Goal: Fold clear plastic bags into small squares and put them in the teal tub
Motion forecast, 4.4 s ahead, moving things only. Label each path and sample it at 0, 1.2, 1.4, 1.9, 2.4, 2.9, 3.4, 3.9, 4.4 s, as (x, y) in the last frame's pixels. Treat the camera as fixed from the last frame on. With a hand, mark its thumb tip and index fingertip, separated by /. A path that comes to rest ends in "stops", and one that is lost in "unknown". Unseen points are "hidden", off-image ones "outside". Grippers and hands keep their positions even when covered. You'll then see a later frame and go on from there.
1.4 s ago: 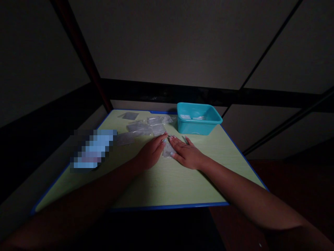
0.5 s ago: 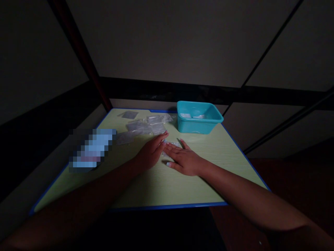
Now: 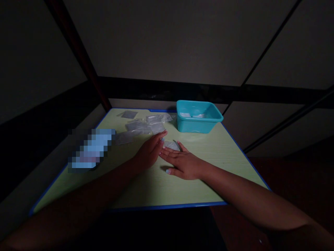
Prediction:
left hand: (163, 140)/(168, 133) (152, 127)/(159, 133) (149, 126)/(157, 132) (149, 126)/(159, 135) (162, 135)/(165, 142) (169, 147)/(167, 140) (169, 146)/(168, 136) (170, 144)/(169, 134) (172, 142)/(170, 141)
right hand: (165, 173)/(157, 153) (174, 155)/(170, 148) (175, 156)/(175, 155) (174, 158)/(176, 156) (175, 159)/(174, 154) (174, 158)/(174, 154) (176, 146)/(175, 133) (178, 143)/(175, 144) (177, 147)/(179, 148)

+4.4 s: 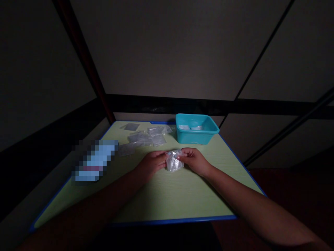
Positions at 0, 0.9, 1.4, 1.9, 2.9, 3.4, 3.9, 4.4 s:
small folded clear plastic bag: (174, 160) (173, 157) (174, 156) (174, 156) (177, 150) (199, 121) (199, 126) (196, 127)
left hand: (172, 154)/(170, 153) (171, 155)/(172, 154) (175, 161)/(174, 159) (177, 166)/(175, 164) (166, 149)/(168, 152) (166, 148)/(168, 154) (167, 150)/(169, 155) (168, 151)/(170, 156)
right hand: (176, 158)/(178, 159) (176, 156)/(180, 157) (177, 153)/(181, 157) (177, 155)/(179, 157) (183, 145)/(186, 151) (201, 117)/(205, 120) (197, 126)/(199, 125) (196, 125)/(198, 122)

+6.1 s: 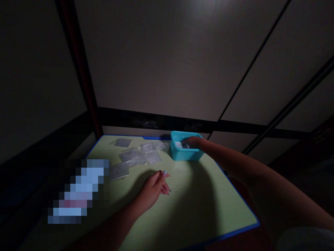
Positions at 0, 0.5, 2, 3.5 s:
large unfolded clear plastic bag: (140, 155) (140, 155) (141, 155) (172, 160)
left hand: (168, 171)/(169, 178) (168, 172)/(170, 178) (169, 190)/(174, 181) (149, 164)/(138, 150)

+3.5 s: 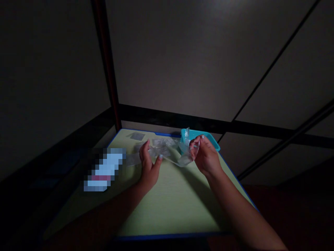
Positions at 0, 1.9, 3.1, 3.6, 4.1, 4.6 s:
large unfolded clear plastic bag: (180, 152) (165, 169) (173, 168) (170, 168) (171, 165) (166, 175)
left hand: (160, 155)/(150, 142) (160, 150)/(161, 154) (161, 151)/(166, 154) (161, 151)/(168, 152) (160, 151)/(164, 145) (166, 155)/(171, 144)
right hand: (200, 137)/(195, 142) (178, 158)/(178, 161) (191, 150)/(187, 157) (177, 160)/(183, 152) (187, 150)/(190, 145) (179, 151)/(169, 160)

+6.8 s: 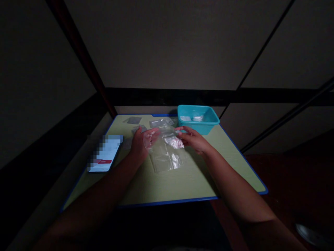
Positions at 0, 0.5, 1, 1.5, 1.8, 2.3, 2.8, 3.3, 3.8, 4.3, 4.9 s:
large unfolded clear plastic bag: (166, 149) (163, 149) (172, 158) (170, 172) (172, 171) (165, 155) (174, 154) (180, 159) (175, 162) (177, 161) (176, 165)
left hand: (142, 126)/(155, 128) (147, 128)/(146, 124) (156, 131)/(157, 133) (168, 151)/(171, 158) (163, 142)/(171, 152) (160, 132)/(159, 139) (166, 141)/(162, 147) (147, 145)/(147, 153) (164, 141)/(159, 146) (168, 147)/(167, 137) (174, 171)/(173, 146)
right hand: (177, 134)/(176, 131) (178, 145)/(175, 127) (182, 145)/(173, 134) (196, 169)/(166, 156) (180, 153)/(169, 138) (175, 146)/(178, 145) (181, 133)/(188, 136) (190, 135)/(192, 136) (187, 143)/(189, 149) (187, 142)/(189, 146) (185, 136)/(187, 134)

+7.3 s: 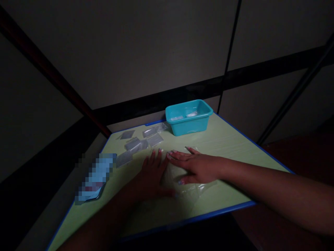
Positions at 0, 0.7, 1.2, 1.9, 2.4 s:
left hand: (175, 195)/(168, 157) (175, 182)/(166, 152) (175, 184)/(166, 152) (172, 177)/(164, 152) (172, 176)/(163, 151)
right hand: (180, 185)/(168, 158) (181, 191)/(166, 160) (178, 180)/(169, 159) (177, 172)/(169, 147) unknown

